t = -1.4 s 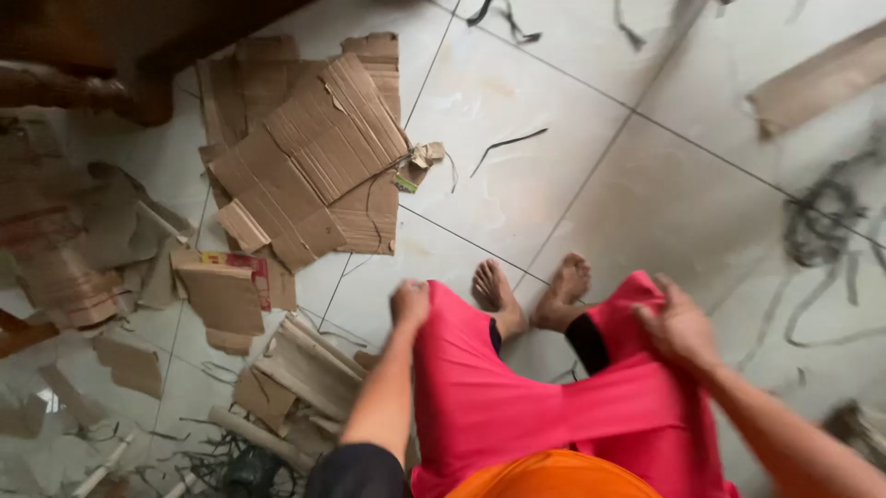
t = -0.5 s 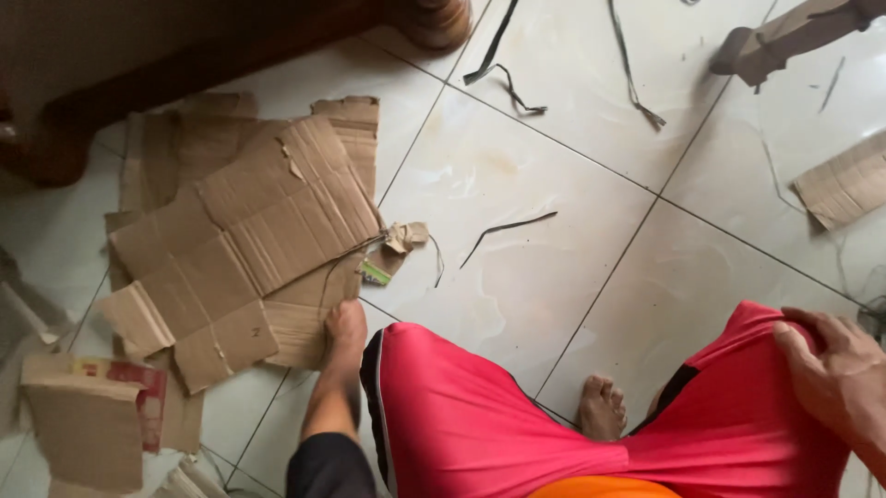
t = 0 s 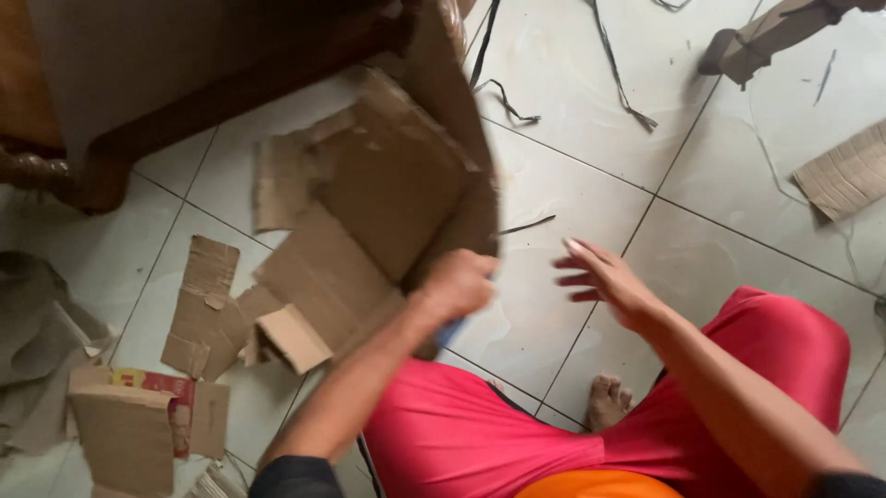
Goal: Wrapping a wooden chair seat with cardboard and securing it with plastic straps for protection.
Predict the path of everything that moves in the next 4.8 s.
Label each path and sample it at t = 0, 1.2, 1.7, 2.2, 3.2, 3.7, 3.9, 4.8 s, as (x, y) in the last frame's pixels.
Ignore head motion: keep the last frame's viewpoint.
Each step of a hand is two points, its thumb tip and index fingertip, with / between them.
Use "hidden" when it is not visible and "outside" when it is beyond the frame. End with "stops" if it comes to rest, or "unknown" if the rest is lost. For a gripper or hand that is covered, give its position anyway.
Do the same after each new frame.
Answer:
wide flattened cardboard sheet: (450, 166) (603, 258) outside hidden outside outside outside outside
creased cardboard sheet with flaps and pen mark: (363, 242) (402, 217) (404, 195) stops
left hand: (479, 291)/(497, 280) (471, 254)/(461, 234) (554, 426)/(574, 458) unknown
right hand: (568, 241)/(566, 240) (662, 277)/(655, 260) outside unknown

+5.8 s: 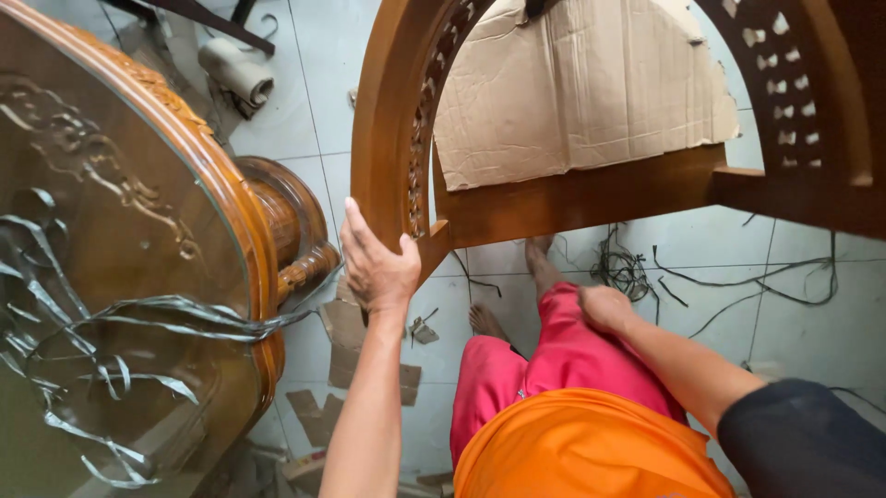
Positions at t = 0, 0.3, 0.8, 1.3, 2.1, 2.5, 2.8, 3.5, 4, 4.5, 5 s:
creased cardboard sheet with flaps and pen mark: (349, 339) (349, 339) (349, 339) (349, 339) (349, 339) (349, 339) (365, 365) (360, 369) (393, 447) outside outside
left hand: (403, 240)/(346, 199) (415, 273)/(371, 241) (452, 489)/(443, 478) (486, 495)/(492, 489) outside outside outside outside outside outside/(453, 497) outside/(510, 476)
right hand: (577, 300)/(583, 300) (599, 324)/(602, 324) (547, 380)/(553, 365) (546, 431)/(542, 414) (479, 429)/(481, 418) (417, 382)/(423, 367) (390, 356)/(394, 354) (394, 388)/(398, 374) (449, 433)/(455, 437) outside outside

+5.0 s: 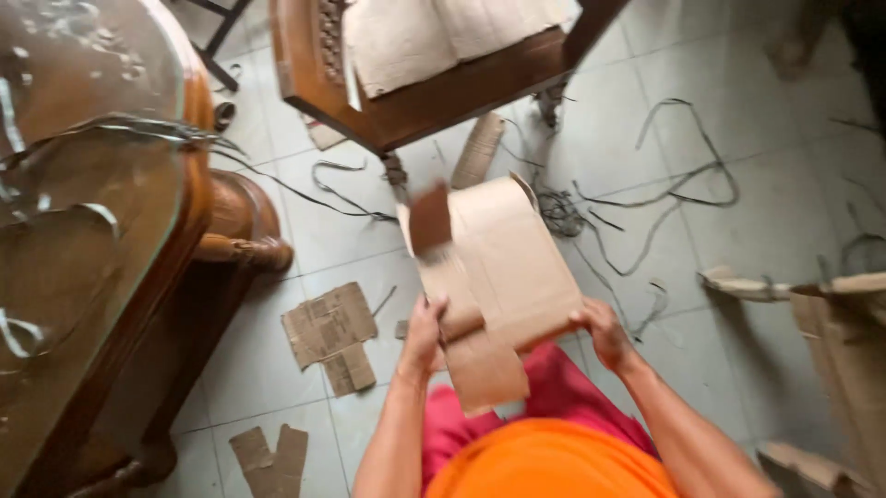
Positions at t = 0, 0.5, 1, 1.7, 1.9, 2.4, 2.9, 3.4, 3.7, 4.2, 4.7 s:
creased cardboard sheet with flaps and pen mark: (491, 277) (500, 113) (429, 72) (490, 8) outside outside outside outside outside outside outside
left hand: (444, 294)/(441, 281) (485, 219)/(486, 202) (388, 120)/(402, 112) (409, 103)/(386, 113) (406, 114)/(386, 120) (374, 88)/(365, 98) (353, 35)/(332, 33) (337, 29)/(333, 28) (331, 28)/(326, 24) (321, 24)/(315, 19) (338, 38)/(334, 50)
right hand: (569, 314)/(562, 310) (521, 181)/(538, 153) (532, 166)/(503, 183) (555, 67)/(567, 76) (559, 31)/(575, 33) (547, 40)/(561, 35) (544, 12)/(549, 7) outside outside outside outside

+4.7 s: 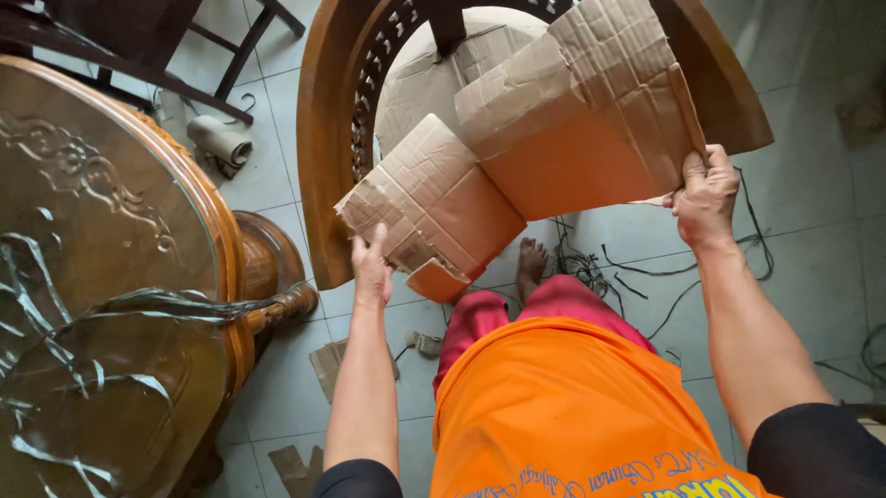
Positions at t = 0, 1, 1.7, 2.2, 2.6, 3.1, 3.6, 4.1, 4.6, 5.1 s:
creased cardboard sheet with flaps and pen mark: (519, 159) (506, 134) (507, 136) (511, 155) (520, 162) (510, 158) (506, 180) (512, 189) stops
left hand: (379, 227)/(372, 219) (436, 293)/(417, 299) (463, 287)/(444, 287) (446, 288)/(431, 285) (419, 278)/(411, 274) (416, 213)/(407, 222) (413, 217)/(392, 209) (417, 229)/(416, 227) (406, 221)/(404, 227) (427, 255)/(408, 232)
right hand: (690, 150)/(686, 162) (625, 123)/(619, 122) (607, 191)/(612, 143) (647, 164)/(644, 176) (646, 192)/(661, 180) (619, 178)/(633, 152) unknown

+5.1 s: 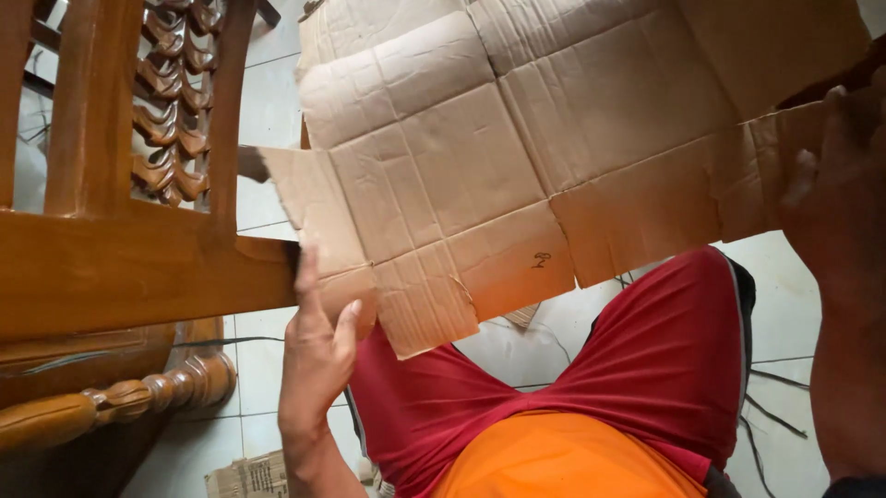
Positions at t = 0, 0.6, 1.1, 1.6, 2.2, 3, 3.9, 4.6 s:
creased cardboard sheet with flaps and pen mark: (540, 152) (537, 162) (543, 164) (551, 166) (553, 166) (525, 168) (541, 165) (539, 164)
left hand: (355, 305)/(310, 245) (336, 294)/(294, 264) (374, 294)/(336, 283) (353, 302)/(306, 295) (387, 298)/(344, 289) (409, 220)/(353, 192) (418, 216)/(368, 188) (425, 220)/(373, 198)
right hand: (770, 140)/(840, 95) (803, 179)/(824, 115) (776, 182)/(842, 134) (805, 200)/(844, 166) (774, 182)/(799, 145) (709, 146)/(719, 101) (660, 114)/(702, 35) (684, 98)/(723, 32)

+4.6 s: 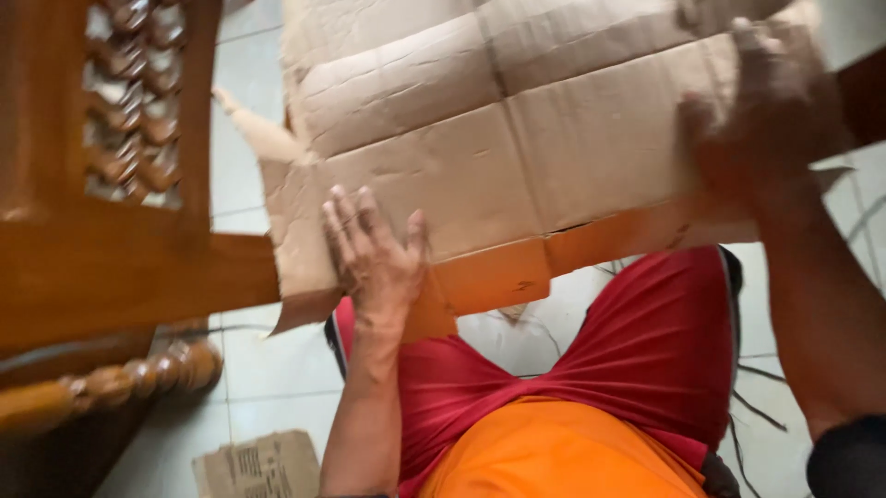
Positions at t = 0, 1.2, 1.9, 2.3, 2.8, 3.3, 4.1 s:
left hand: (419, 215)/(364, 190) (407, 205)/(348, 180) (340, 153)/(276, 126) (316, 219)/(289, 204) (293, 305)/(307, 326) (303, 304)/(326, 294) (320, 278)/(325, 240)
right hand: (697, 93)/(743, 23) (702, 91)/(732, 37) (701, 93)/(729, 44) (703, 92)/(731, 45) (704, 95)/(731, 51) (703, 95)/(724, 56) (703, 102)/(721, 65)

